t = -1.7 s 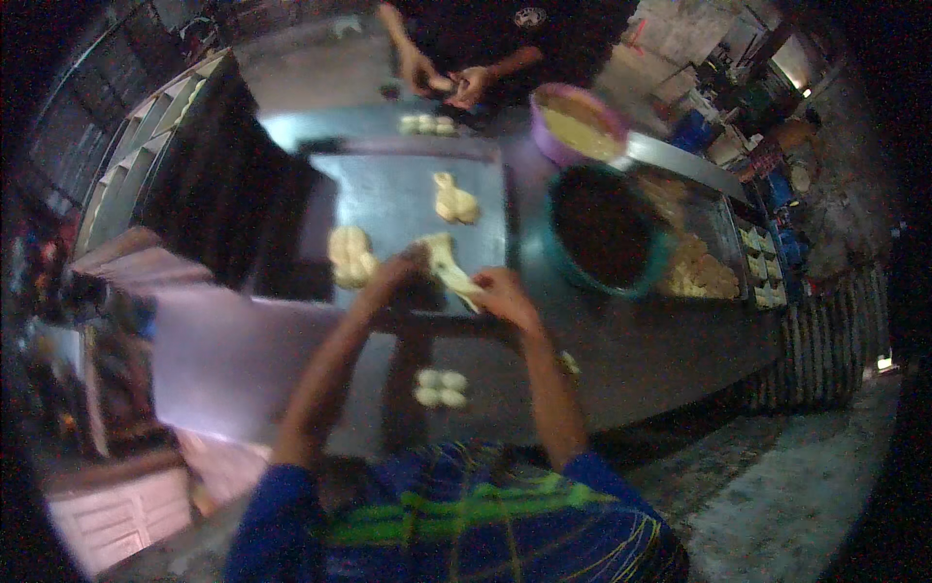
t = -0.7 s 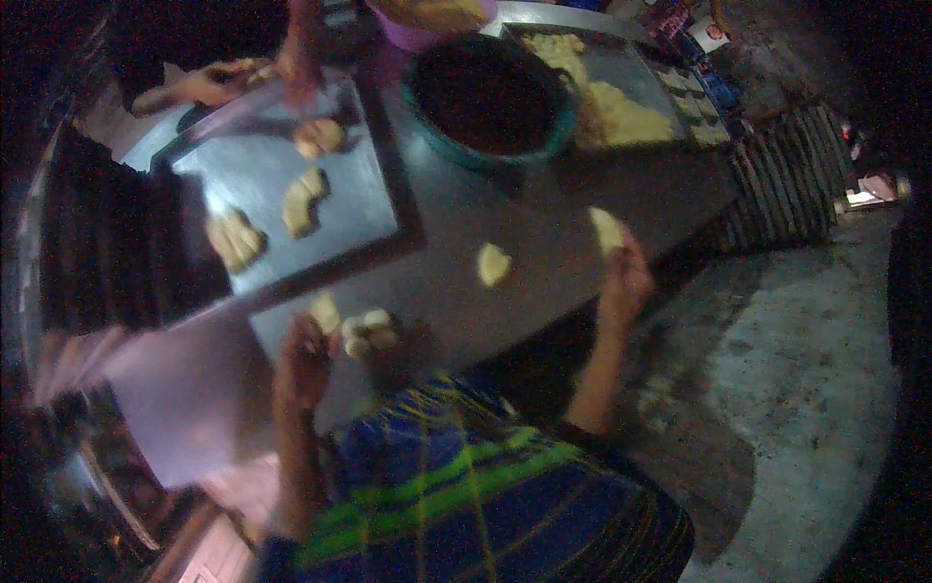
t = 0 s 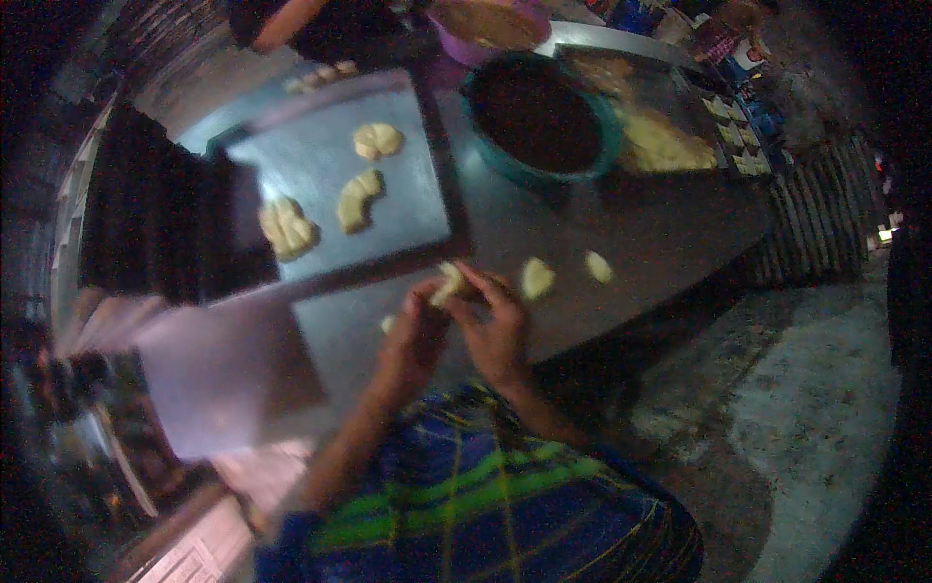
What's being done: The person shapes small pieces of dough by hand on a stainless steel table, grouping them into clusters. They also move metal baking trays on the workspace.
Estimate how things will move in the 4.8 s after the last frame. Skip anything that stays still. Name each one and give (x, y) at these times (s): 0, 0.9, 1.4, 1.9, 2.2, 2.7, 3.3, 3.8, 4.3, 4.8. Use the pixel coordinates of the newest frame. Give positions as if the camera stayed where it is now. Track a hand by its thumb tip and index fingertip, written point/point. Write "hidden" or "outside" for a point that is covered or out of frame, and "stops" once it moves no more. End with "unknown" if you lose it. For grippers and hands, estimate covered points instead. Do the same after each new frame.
small pale dough piece: (449, 283) (461, 290) (469, 295) (538, 144) (535, 171) (498, 169) (412, 252) (395, 265) (387, 289) (373, 276)
left hand: (404, 296)/(438, 284) (454, 308)/(457, 295) (457, 301)/(458, 263) (347, 316)/(353, 315) (335, 325)/(340, 322) (376, 299)/(391, 290) (393, 276)/(410, 260) (391, 272)/(385, 266) (364, 270)/(387, 274) (366, 286)/(374, 266)
right hand: (450, 301)/(462, 265) (455, 311)/(438, 311) (491, 304)/(472, 275) (548, 152)/(531, 142) (539, 176)/(522, 173) (502, 176)/(483, 154) (430, 258)/(427, 212) (420, 293)/(401, 268) (413, 286)/(401, 274) (387, 294)/(379, 269)

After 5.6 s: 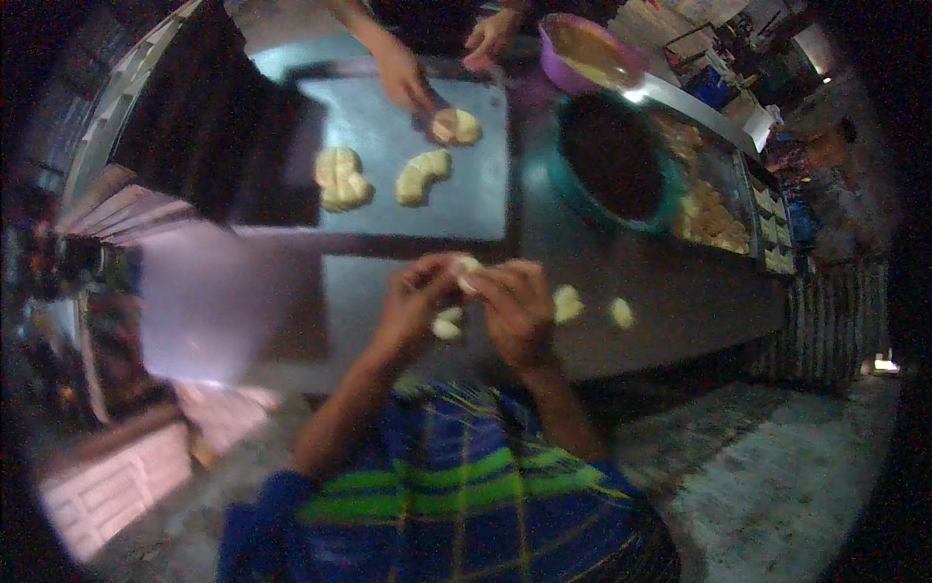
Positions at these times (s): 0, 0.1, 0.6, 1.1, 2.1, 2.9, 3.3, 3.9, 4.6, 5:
small pale dough piece: (467, 273) (472, 285) (491, 303) (481, 314) hidden hidden hidden (465, 305) stops
small pale dough piece: (622, 312) (622, 312) (622, 312) (622, 312) (612, 301) (569, 283) (532, 267) (586, 193) (512, 223) (482, 236)
left hand: (456, 267)/(466, 263) (457, 276)/(466, 271) (482, 314)/(479, 306) (484, 323)/(479, 252) (504, 309)/(508, 306) (562, 302)/(558, 277) (507, 269)/(523, 257) (401, 266)/(406, 269) (466, 240)/(491, 249) (446, 236)/(470, 239)
right hand: (482, 290)/(474, 271) (480, 290)/(477, 266) (498, 306)/(496, 304) (507, 317)/(499, 302) (619, 304)/(630, 297) (531, 298)/(530, 274) (546, 271)/(540, 247) (588, 194)/(582, 192) (520, 236)/(519, 197) (498, 255)/(504, 224)

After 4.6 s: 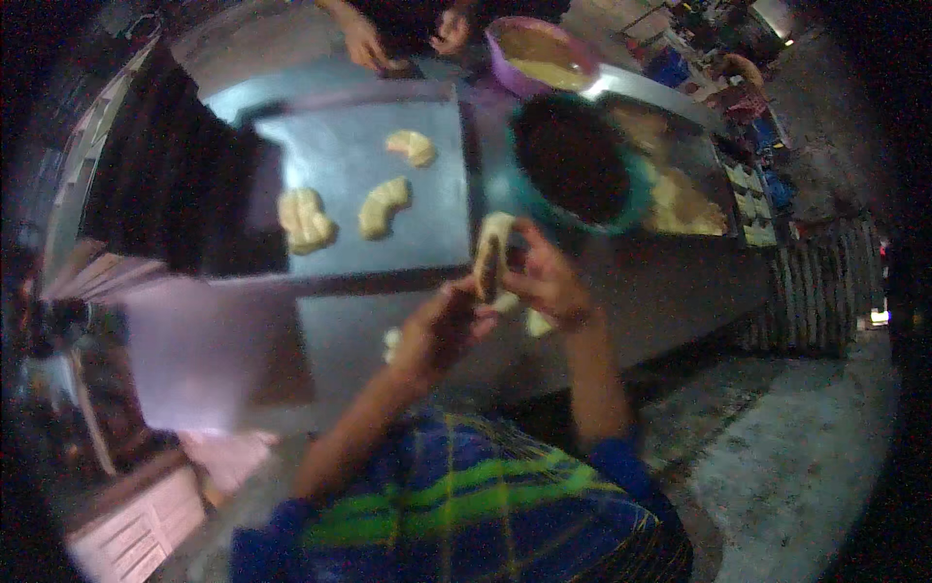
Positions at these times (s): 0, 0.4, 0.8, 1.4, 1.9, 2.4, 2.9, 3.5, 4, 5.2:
small pale dough piece: (494, 258) (462, 277) (437, 290) (434, 315) (422, 293) (426, 297) (440, 316) (445, 324) (467, 373) (474, 390)
pale dough lump: (539, 322) (539, 322) (539, 322) (539, 322) (539, 322) (539, 322) (539, 322) (539, 322) (539, 322) (492, 347)
left hand: (445, 283)/(474, 286) (423, 284)/(450, 281) (437, 300)/(423, 286) (415, 299)/(432, 296) (413, 302)/(412, 283) (415, 293)/(425, 285) (432, 318)/(438, 309) (441, 318)/(425, 290) (400, 340)/(405, 295) (508, 356)/(505, 348)
right hand: (505, 274)/(498, 227) (482, 295)/(485, 260) (468, 323)/(451, 302) (461, 322)/(456, 304) (439, 310)/(438, 285) (436, 319)/(436, 296) (448, 315)/(451, 290) (457, 319)/(463, 304) (473, 372)/(469, 356) (514, 367)/(512, 341)

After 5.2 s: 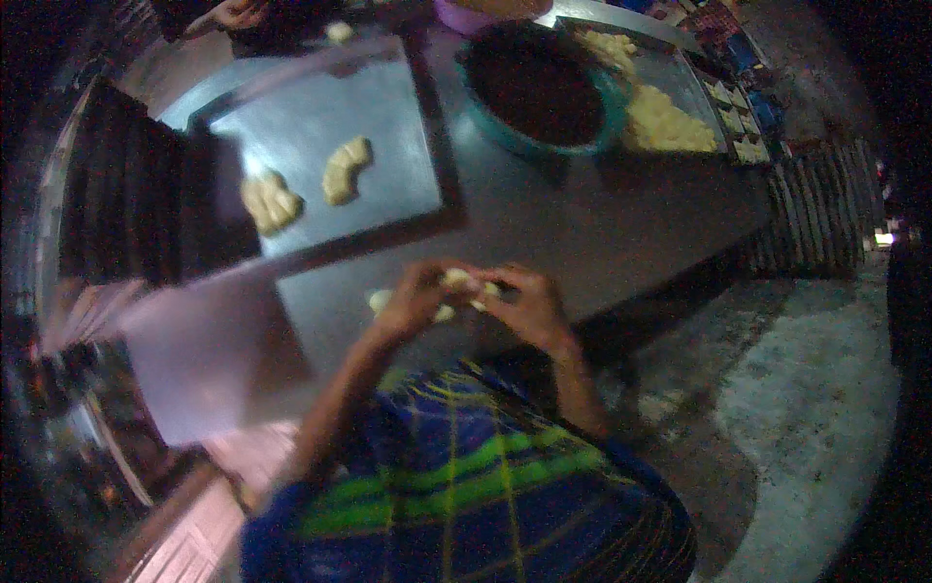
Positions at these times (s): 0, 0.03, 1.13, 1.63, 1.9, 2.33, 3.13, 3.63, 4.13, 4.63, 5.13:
pale dough lump: (463, 283) (459, 283) hidden (429, 267) (448, 273) (499, 229) (583, 159) (559, 181) (562, 184) (509, 249) (475, 279)
small pale dough piece: (488, 293) (487, 293) (568, 258) stops
left hand: (475, 288)/(475, 281) (471, 289)/(472, 284) (388, 279)/(416, 252) (428, 284)/(411, 255) (451, 302)/(431, 267) (483, 298)/(483, 283) (373, 287)/(380, 282) (343, 352)/(347, 344) (369, 354)/(373, 345) (480, 315)/(501, 293) (428, 312)/(454, 303)
right hand: (483, 298)/(478, 271) (484, 301)/(479, 278) (425, 276)/(425, 262) (451, 270)/(449, 252) (464, 269)/(461, 249) (459, 306)/(445, 279) (586, 172)/(581, 147) (571, 187)/(567, 184) (577, 190)/(558, 184) (545, 287)/(519, 216) (509, 301)/(501, 260)

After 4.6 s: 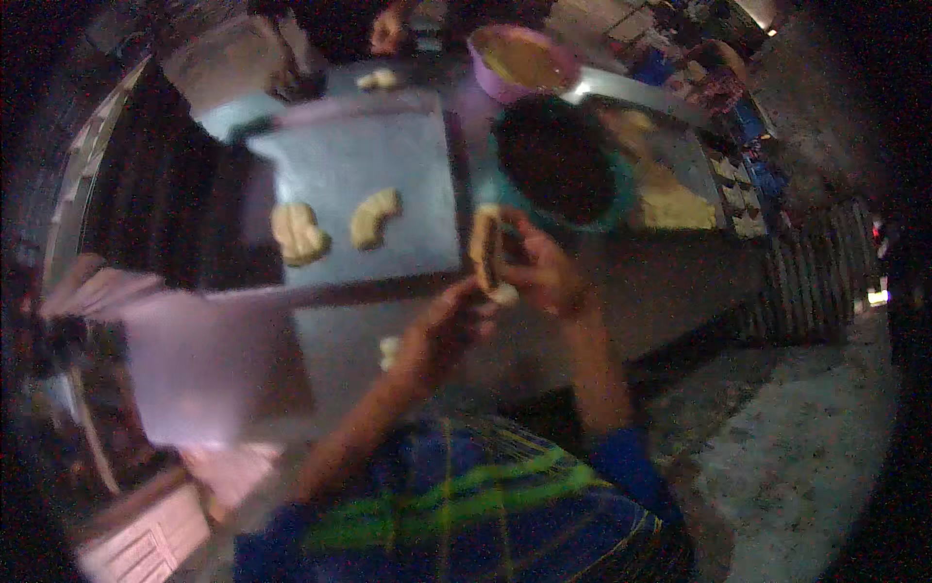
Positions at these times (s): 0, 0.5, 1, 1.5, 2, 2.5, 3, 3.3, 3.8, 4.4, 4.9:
pale dough lump: (486, 251) (448, 278) (432, 299) (456, 318) (434, 321) (440, 297) (443, 287) (448, 301) (452, 315) (457, 318) (488, 317)
left hand: (448, 293)/(473, 284) (403, 286)/(429, 286) (430, 301)/(422, 295) (438, 320)/(438, 311) (428, 298)/(445, 301) (419, 295)/(427, 290) (429, 285)/(435, 279) (434, 293)/(445, 290) (452, 318)/(454, 311) (450, 314)/(434, 289) (445, 319)/(434, 269)
right hand: (506, 267)/(493, 211) (477, 287)/(474, 251) (456, 336)/(441, 313) (461, 323)/(455, 293) (458, 318)/(449, 292) (449, 319)/(449, 295) (454, 313)/(455, 284) (462, 329)/(451, 304) (458, 314)/(463, 299) (463, 315)/(468, 301) (499, 322)/(495, 300)

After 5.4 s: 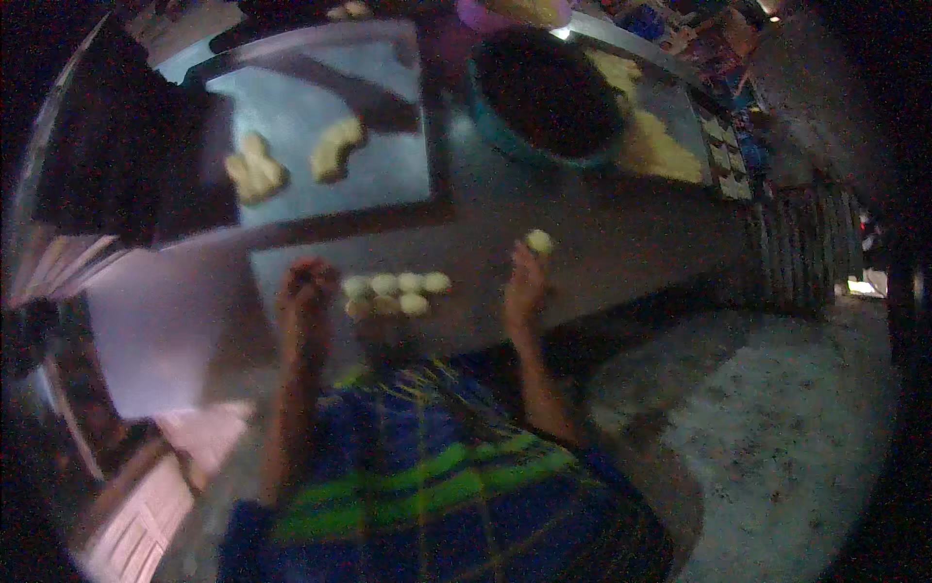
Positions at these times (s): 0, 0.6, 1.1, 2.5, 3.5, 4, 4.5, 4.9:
small pale dough piece: (539, 242) (518, 241) (438, 260) (521, 149) (411, 216) (384, 220) (392, 260) (410, 304)
left hand: (321, 279)/(316, 260) (368, 257)/(367, 244) (488, 289)/(486, 268) (350, 266)/(352, 261) (394, 239)/(412, 241) (382, 237)/(383, 227) (386, 265)/(386, 247) (397, 288)/(409, 277)
right hand: (512, 265)/(515, 248) (522, 249)/(524, 237) (453, 290)/(462, 249) (534, 154)/(514, 147) (442, 242)/(442, 184) (420, 257)/(405, 232) (434, 274)/(418, 238) (437, 284)/(431, 265)

